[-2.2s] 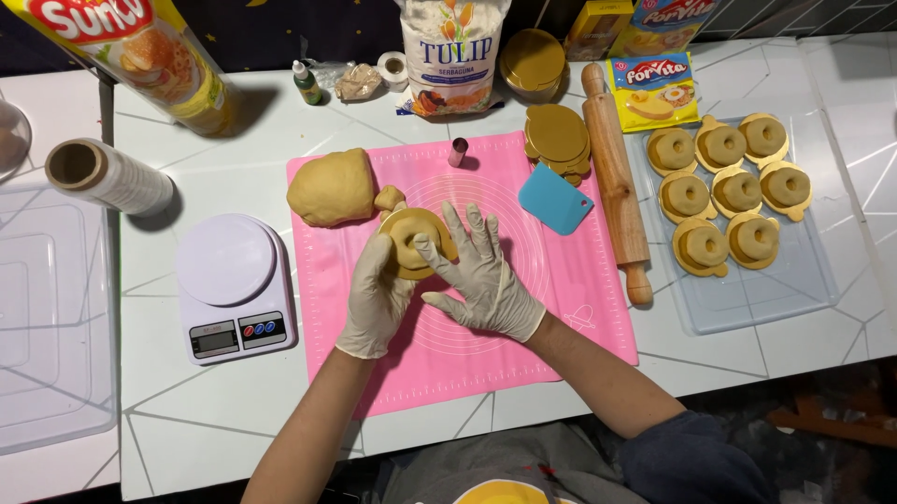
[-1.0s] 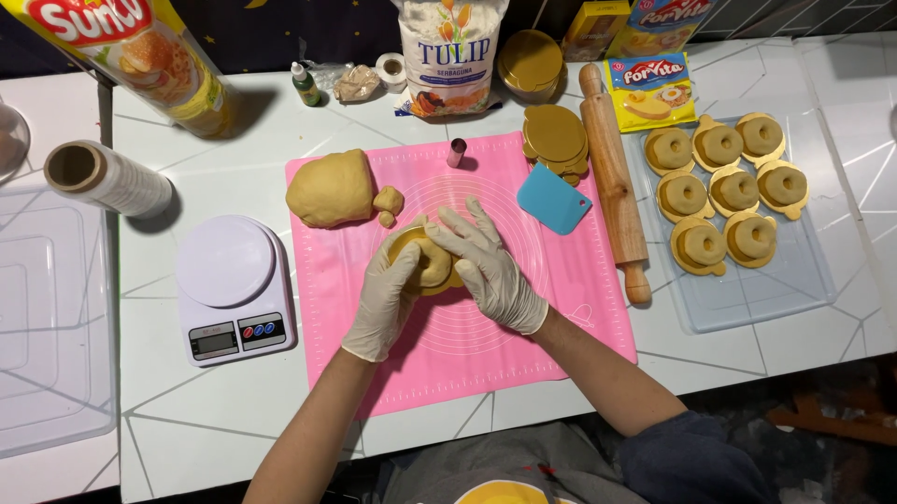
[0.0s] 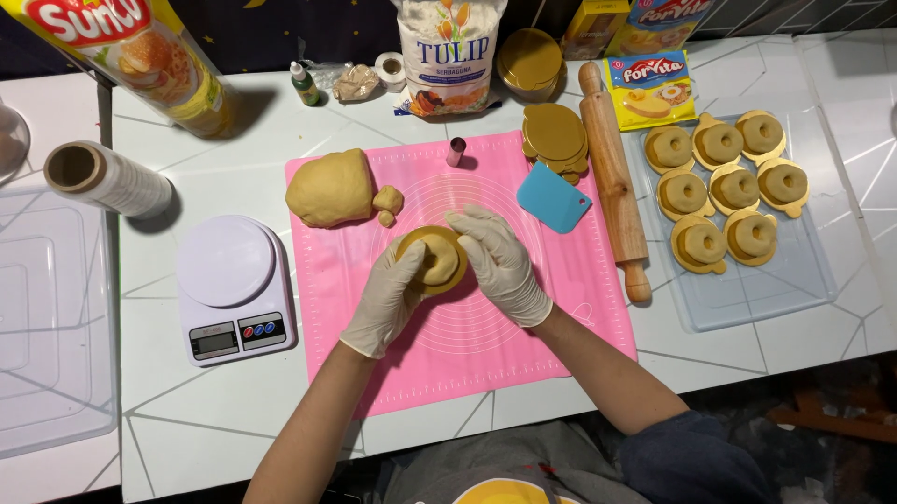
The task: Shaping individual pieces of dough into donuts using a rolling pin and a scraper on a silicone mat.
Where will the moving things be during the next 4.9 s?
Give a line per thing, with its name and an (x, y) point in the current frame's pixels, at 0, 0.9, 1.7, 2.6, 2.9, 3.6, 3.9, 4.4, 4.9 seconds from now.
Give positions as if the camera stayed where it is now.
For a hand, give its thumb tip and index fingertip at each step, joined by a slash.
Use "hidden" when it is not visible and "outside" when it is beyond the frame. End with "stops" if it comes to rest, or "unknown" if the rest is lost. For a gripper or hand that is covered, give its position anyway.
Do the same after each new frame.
dough donut on gold board: (432, 259) (412, 244) (407, 237) (415, 240) (416, 244) (431, 259) (438, 261) (785, 204) (819, 232)
left hand: (418, 245)/(423, 238) (380, 224)/(392, 206) (365, 216)/(390, 197) (371, 226)/(399, 204) (395, 228)/(404, 214) (419, 235)/(419, 223) (383, 235)/(419, 223) (382, 232)/(412, 222) (383, 234)/(412, 225)
right hand: (461, 240)/(450, 221) (448, 270)/(424, 225) (445, 280)/(420, 269) (449, 270)/(413, 268) (432, 274)/(410, 274) (455, 235)/(449, 233) (470, 238)/(465, 243) (804, 248)/(800, 240) (832, 258)/(826, 259)

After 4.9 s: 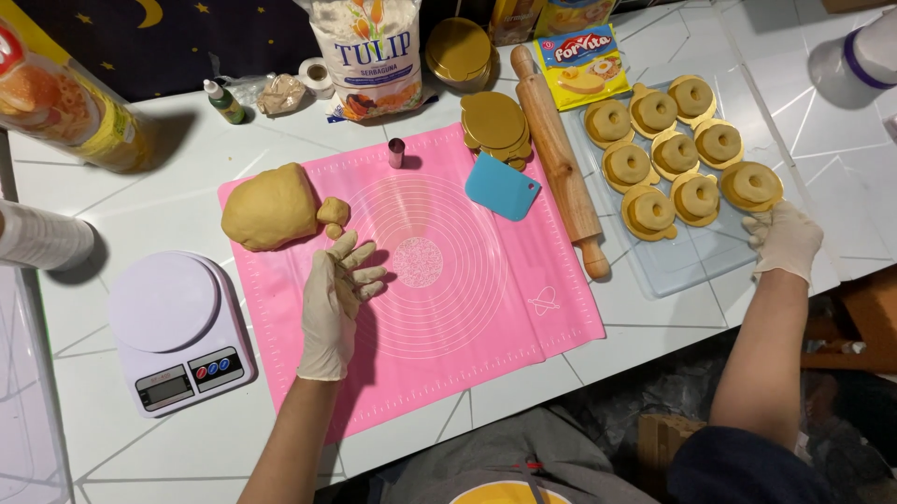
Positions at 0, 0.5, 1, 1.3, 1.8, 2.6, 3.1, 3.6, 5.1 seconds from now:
small ball of dough scraps: (334, 214) (334, 214) (334, 214) (334, 214) (358, 219) (371, 272) (369, 272) (376, 274) (386, 265)
left hand: (324, 250)/(356, 235) (327, 248)/(356, 234) (363, 254)/(367, 237) (323, 234)/(322, 192) (358, 221)/(349, 193) (261, 351)/(242, 340) (233, 377)/(181, 362) (212, 363)/(196, 350) (388, 269)/(378, 247)
right hand: (769, 208)/(764, 210) (779, 207)/(754, 194) (396, 301)/(395, 303) (375, 299)/(377, 310) (386, 281)/(371, 285) (378, 281)/(355, 253) (376, 284)/(354, 252) (379, 280)/(362, 245) (447, 213)/(417, 240)

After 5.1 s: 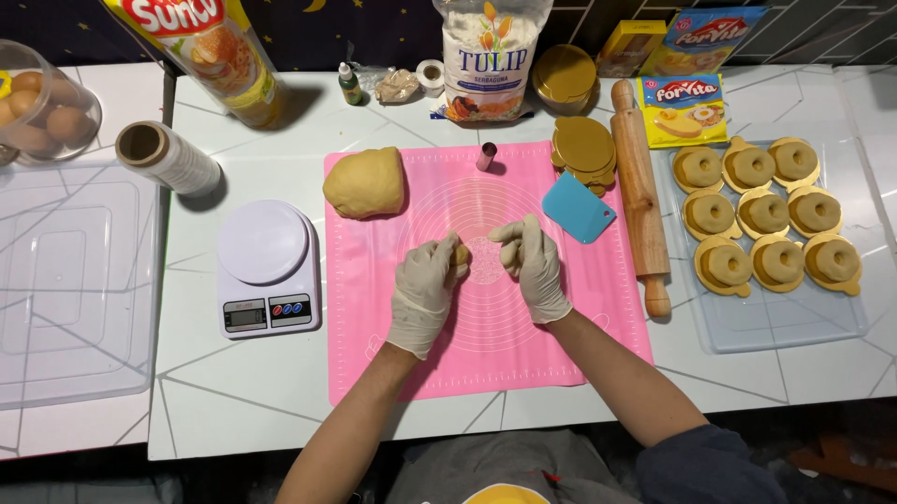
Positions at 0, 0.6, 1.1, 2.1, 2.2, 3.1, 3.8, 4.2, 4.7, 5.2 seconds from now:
large lump of dough: (364, 183) (364, 183) (364, 183) (366, 182) (365, 180) (370, 174) (372, 162) (329, 122) (481, 246) (482, 242)
small ball of dough scraps: (460, 255) (269, 239) stops
blue plastic dough scraper: (577, 207) (577, 207) (577, 207) (573, 203) (573, 202) (511, 231) (513, 230) (515, 229) (543, 210) (549, 208)
left hand: (458, 260)/(455, 237) (285, 237)/(251, 236) (388, 228)/(384, 206) (389, 194)/(363, 162) (393, 178)/(342, 136) (414, 208)/(379, 143) (399, 186)/(369, 138) (354, 123)/(300, 85) (524, 281)/(480, 207) (512, 278)/(493, 213)
right hand: (528, 219)/(492, 239) (521, 220)/(484, 239) (518, 221)/(484, 238) (559, 212)/(606, 169) (560, 211)/(609, 171) (513, 223)/(516, 232) (514, 223)/(517, 237) (514, 222)/(516, 236) (558, 197)/(548, 196) (564, 193)/(554, 189)

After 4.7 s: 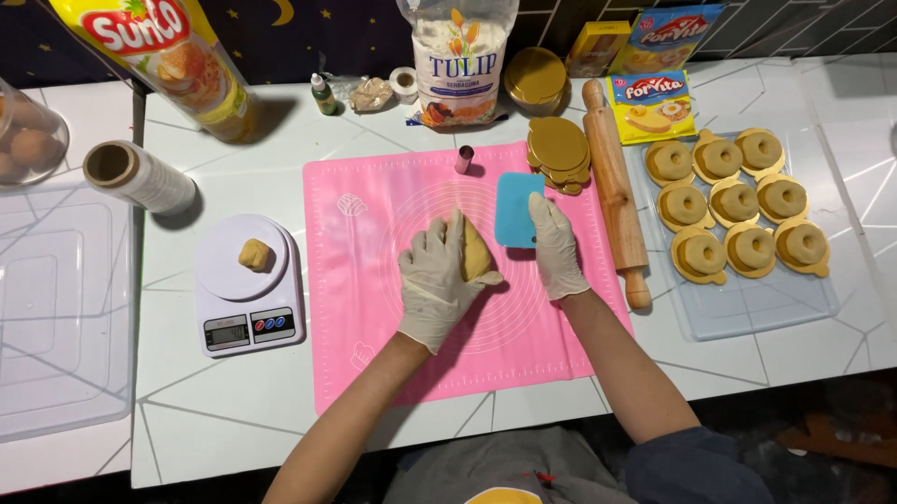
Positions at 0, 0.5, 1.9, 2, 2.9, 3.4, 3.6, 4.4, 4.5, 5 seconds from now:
large lump of dough: (460, 249) (462, 245) (449, 250) (448, 251) (444, 253) (445, 255) (443, 256) (445, 253) (445, 251) (438, 248)
blue plastic dough scraper: (520, 210) (525, 208) (464, 227) (457, 227) (447, 227) (445, 217) (443, 215) (458, 238) (460, 240) (438, 233)
left hand: (505, 281)/(457, 211) (494, 279)/(471, 216) (452, 253)/(433, 219) (452, 252)/(433, 220) (447, 249)/(432, 222) (449, 248)/(435, 221) (447, 247)/(440, 221) (443, 247)/(434, 222) stops
right hand: (534, 197)/(524, 197) (538, 193)/(529, 189) (469, 235)/(477, 185) (467, 236)/(473, 183) (453, 242)/(447, 188) (450, 223)/(446, 172) (451, 223)/(442, 176) (469, 245)/(459, 201) (474, 254)/(463, 208) (443, 255)/(430, 205)

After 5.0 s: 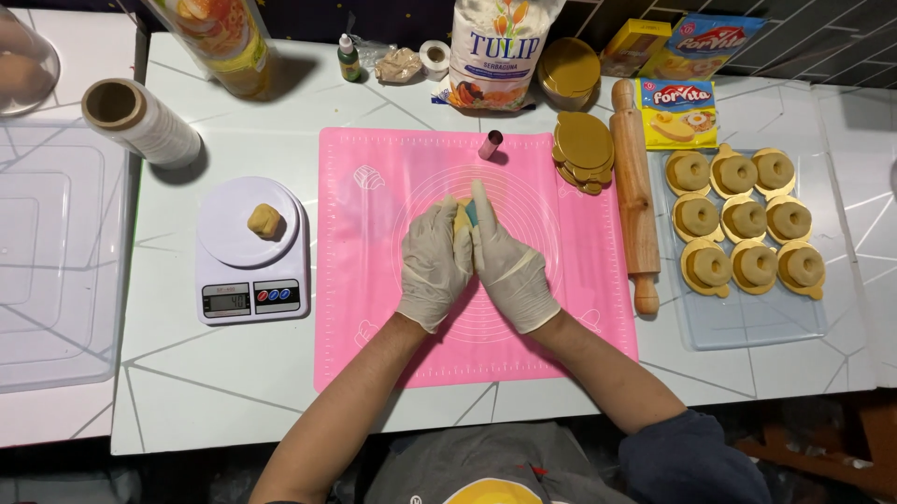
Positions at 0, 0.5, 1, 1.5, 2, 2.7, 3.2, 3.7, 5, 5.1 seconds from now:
large lump of dough: (461, 232) (465, 232) (463, 232) (460, 235) (457, 239) (457, 238) (457, 240) (453, 235) (402, 209) (387, 192)
blue plastic dough scraper: (472, 217) (475, 234) (483, 234) (488, 226) (464, 196) (463, 200) (463, 203) hidden (538, 240) (537, 239)
left hand: (467, 228)/(455, 200) (465, 229)/(454, 202) (463, 229)/(454, 201) (460, 230)/(447, 204) (460, 231)/(447, 204) (455, 227)/(448, 204) (454, 225)/(450, 205) (472, 239)/(452, 200) (423, 247)/(400, 179) (413, 232)/(391, 150)
right hand: (471, 240)/(468, 187) (485, 247)/(475, 194) (493, 252)/(490, 206) (493, 242)/(491, 191) (470, 205)/(462, 155) (470, 216)/(469, 164) (464, 221)/(468, 169) (500, 271)/(488, 226) (545, 231)/(551, 199) (544, 231)/(552, 200)

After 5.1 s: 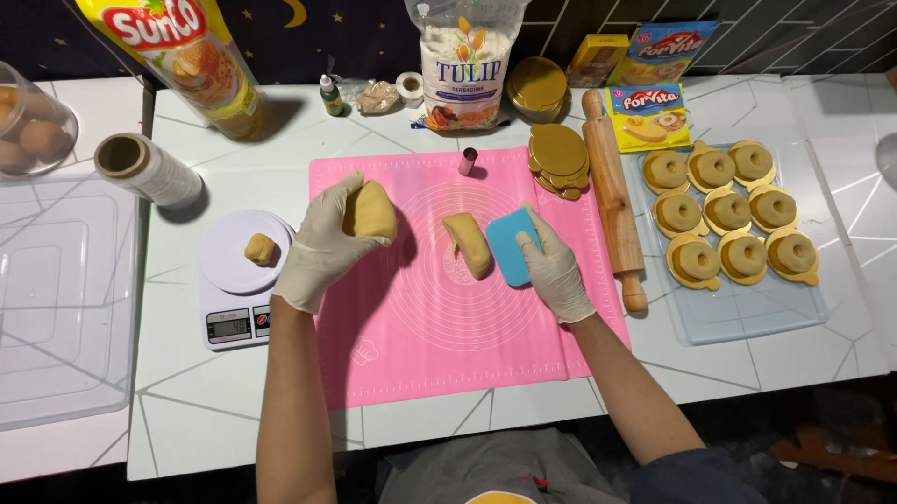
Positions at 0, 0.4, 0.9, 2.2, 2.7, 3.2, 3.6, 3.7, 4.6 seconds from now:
large lump of dough: (369, 213) (353, 185) stops
blue plastic dough scraper: (514, 246) (516, 245) (523, 242) (531, 236) (484, 251) (439, 240) (434, 235) (433, 234) (524, 234)
small dough offcut: hidden hidden hidden hidden hidden hidden hidden (435, 259) (409, 252)
left hand: (395, 248)/(370, 175) (361, 225)/(361, 155) (465, 262)/(487, 230) (481, 265)/(461, 229) (460, 279)/(446, 252) (456, 271)/(445, 255) (440, 263)/(438, 257) (440, 263)/(436, 255) (414, 257)/(412, 242)
right hand: (519, 238)/(525, 208) (518, 237)/(525, 206) (527, 232)/(533, 204) (534, 225)/(543, 201) (480, 260)/(495, 216) (456, 248)/(440, 201) (443, 246)/(428, 199) (445, 250)/(435, 205) (520, 230)/(542, 194)

